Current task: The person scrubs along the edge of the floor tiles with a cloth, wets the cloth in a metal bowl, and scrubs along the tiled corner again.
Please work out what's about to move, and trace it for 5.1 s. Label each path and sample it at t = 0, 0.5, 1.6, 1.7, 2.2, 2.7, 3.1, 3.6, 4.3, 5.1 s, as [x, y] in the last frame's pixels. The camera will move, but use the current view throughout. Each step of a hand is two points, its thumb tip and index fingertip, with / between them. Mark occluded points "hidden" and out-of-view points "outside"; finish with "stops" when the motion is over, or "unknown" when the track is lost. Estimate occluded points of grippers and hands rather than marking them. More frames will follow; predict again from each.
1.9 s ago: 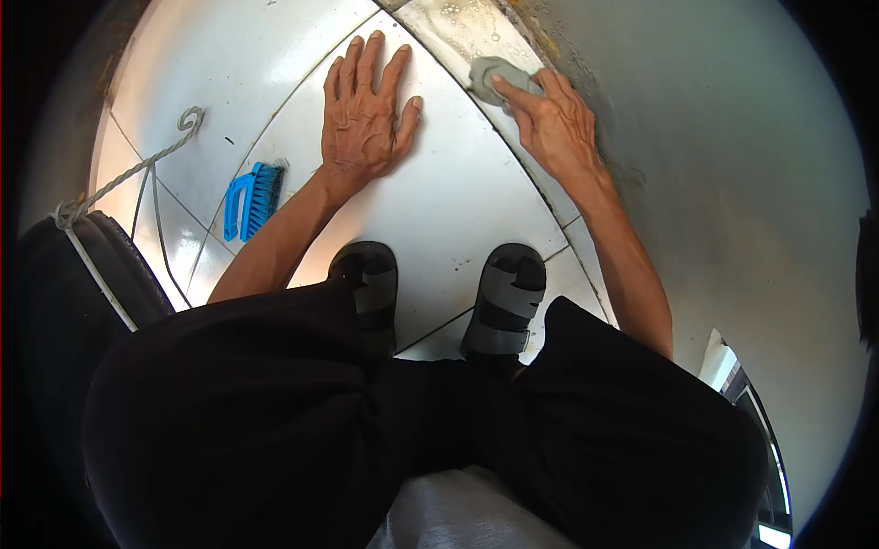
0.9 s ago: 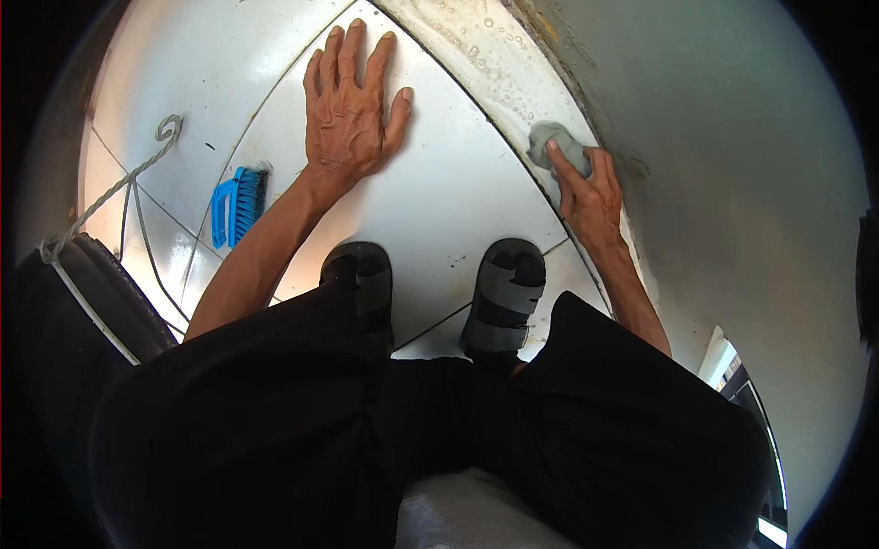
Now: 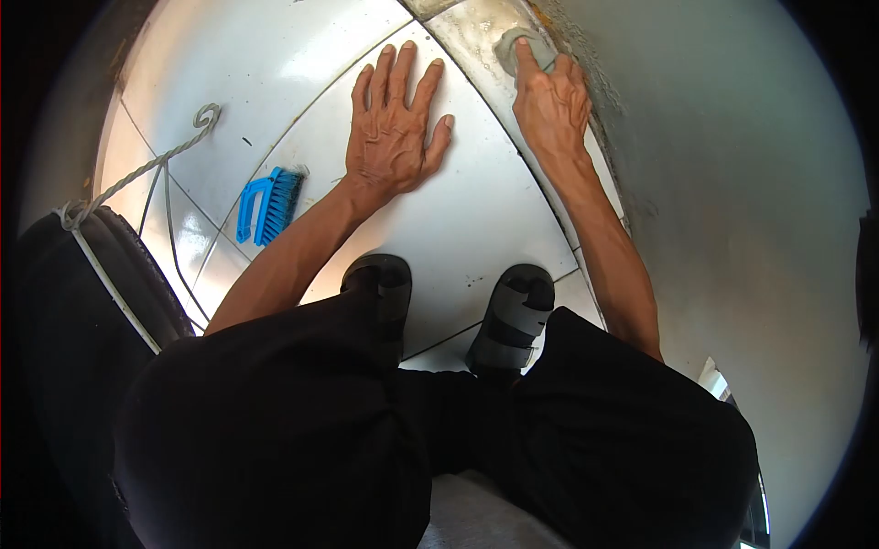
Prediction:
grey cloth wrapped around a white block: [525, 52] [595, 202] outside outside [531, 119] [553, 119] [529, 123] [557, 134] outside [509, 19]
right hand: [533, 71]/[523, 40] [595, 221]/[592, 194] [455, 10]/outside outside [547, 144]/[525, 116] [562, 143]/[549, 117] [542, 144]/[520, 116] [569, 162]/[556, 136] outside [510, 33]/[518, 23]

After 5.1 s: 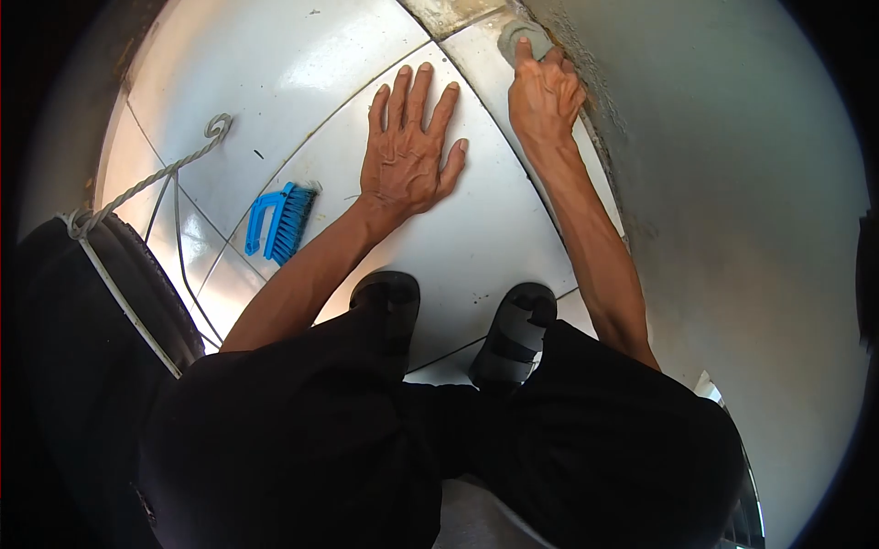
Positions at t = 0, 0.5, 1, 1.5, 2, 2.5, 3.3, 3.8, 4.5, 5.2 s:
grey cloth wrapped around a white block: [523, 43] [588, 204] outside [562, 187] outside [565, 209] [557, 443] [550, 480] [558, 432] hidden
left hand: [458, 137]/[455, 82] [456, 137]/[451, 82] [457, 137]/[454, 81] [460, 141]/[455, 84] [457, 138]/[456, 80] [462, 150]/[453, 95] [478, 189]/[493, 151] unknown
right hand: [524, 57]/[531, 47] [595, 226]/[584, 205] outside [570, 207]/[556, 186] outside [606, 191]/[575, 174] [644, 435]/[637, 417] [568, 484]/[564, 475] [556, 422]/[562, 420] [572, 374]/[578, 379]

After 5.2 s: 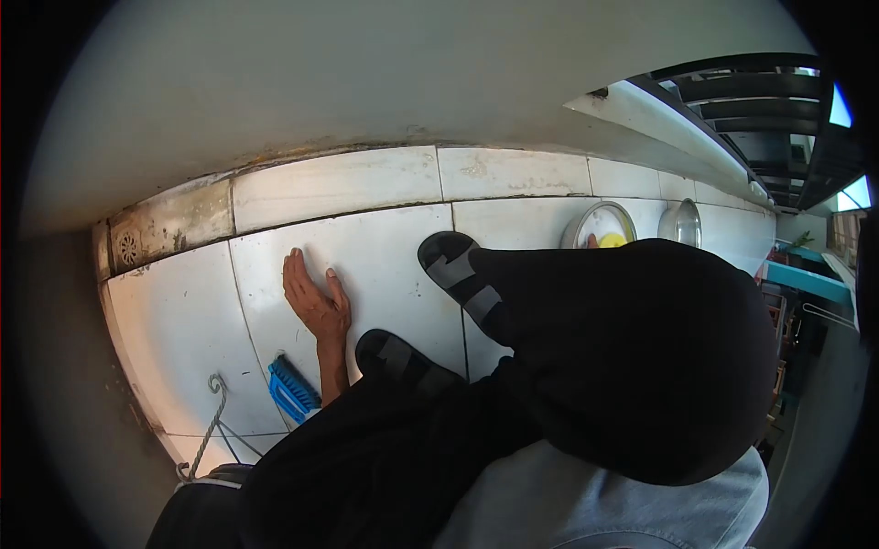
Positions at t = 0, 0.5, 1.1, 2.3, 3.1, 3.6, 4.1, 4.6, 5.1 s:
grey cloth wrapped around a white block: hidden hidden hidden [356, 179] [371, 188] [291, 191] [290, 202] [334, 186] [270, 186]
left hand: [326, 268]/[297, 248] [284, 258]/[256, 245] [236, 252]/[205, 257] [227, 246]/[195, 252] stops
right hand: [566, 238]/[581, 233] [569, 245]/[584, 237] [571, 261]/[583, 246] [377, 173]/[349, 173] [391, 185]/[362, 191] [314, 182]/[288, 191] [307, 193]/[284, 201] [354, 185]/[331, 188] [283, 187]/[265, 185]

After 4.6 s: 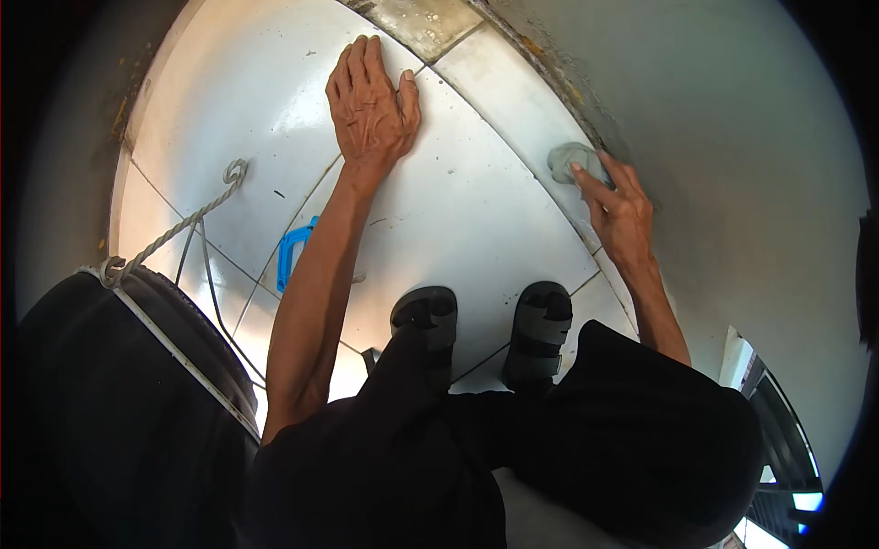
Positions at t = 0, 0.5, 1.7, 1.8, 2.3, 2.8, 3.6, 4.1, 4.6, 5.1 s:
grey cloth wrapped around a white block: [574, 163] [516, 78] [547, 102] [582, 165] [419, 23] [586, 205] [587, 199] [432, 18] [597, 188] [540, 85]
right hand: [586, 184]/[574, 163] [524, 93]/[513, 70] [558, 125]/[548, 96] [590, 179]/[581, 154] [431, 24]/[413, 11] [593, 223]/[581, 201] [599, 218]/[586, 198] [443, 17]/[440, 5] [602, 204]/[599, 184] [543, 103]/[540, 81]

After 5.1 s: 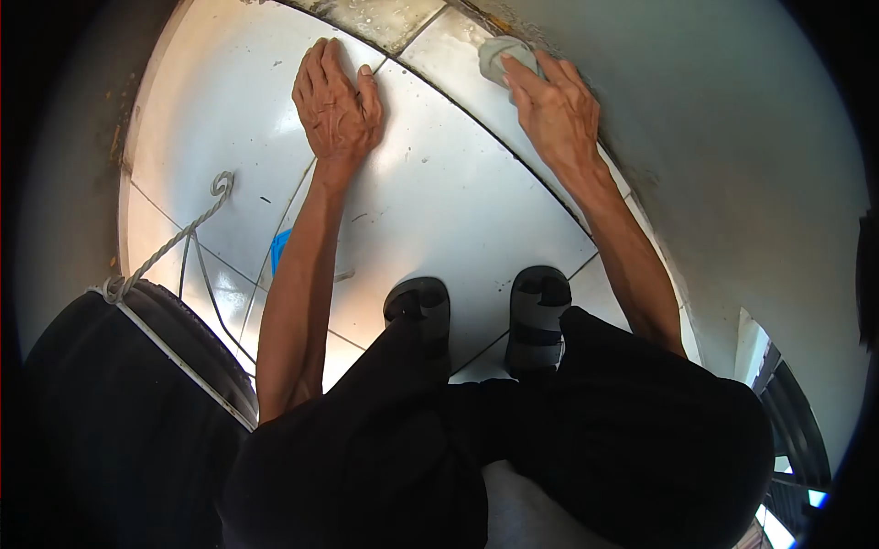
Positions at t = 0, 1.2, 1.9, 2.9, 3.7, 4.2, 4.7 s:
grey cloth wrapped around a white block: [505, 60] [607, 190] [561, 120] [602, 171] [541, 108] [516, 84] [622, 230]
right hand: [511, 78]/[506, 56] [611, 211]/[603, 188] [571, 145]/[559, 116] [607, 190]/[600, 167] [549, 135]/[546, 108] [525, 102]/[509, 81] [634, 249]/[619, 232]

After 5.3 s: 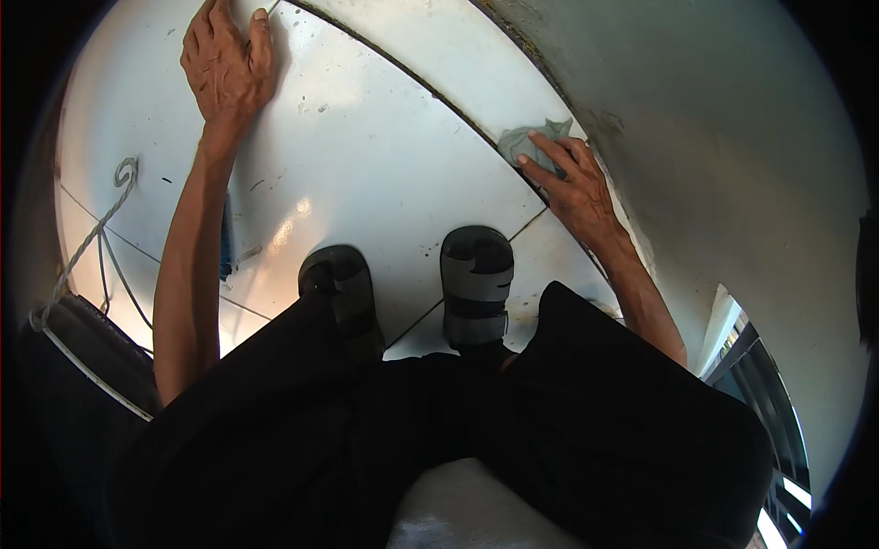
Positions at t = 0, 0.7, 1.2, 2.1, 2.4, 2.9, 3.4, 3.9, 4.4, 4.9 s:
grey cloth wrapped around a white block: [536, 148] [507, 118] [558, 178] [539, 155] [419, 40] [495, 95] outside [535, 112] outside outside
right hand: [553, 178]/[520, 158] [528, 142]/[491, 125] [571, 200]/[542, 179] [555, 178]/[522, 153] [445, 57]/[408, 44] [517, 122]/[488, 98] outside [541, 134]/[532, 110] outside outside

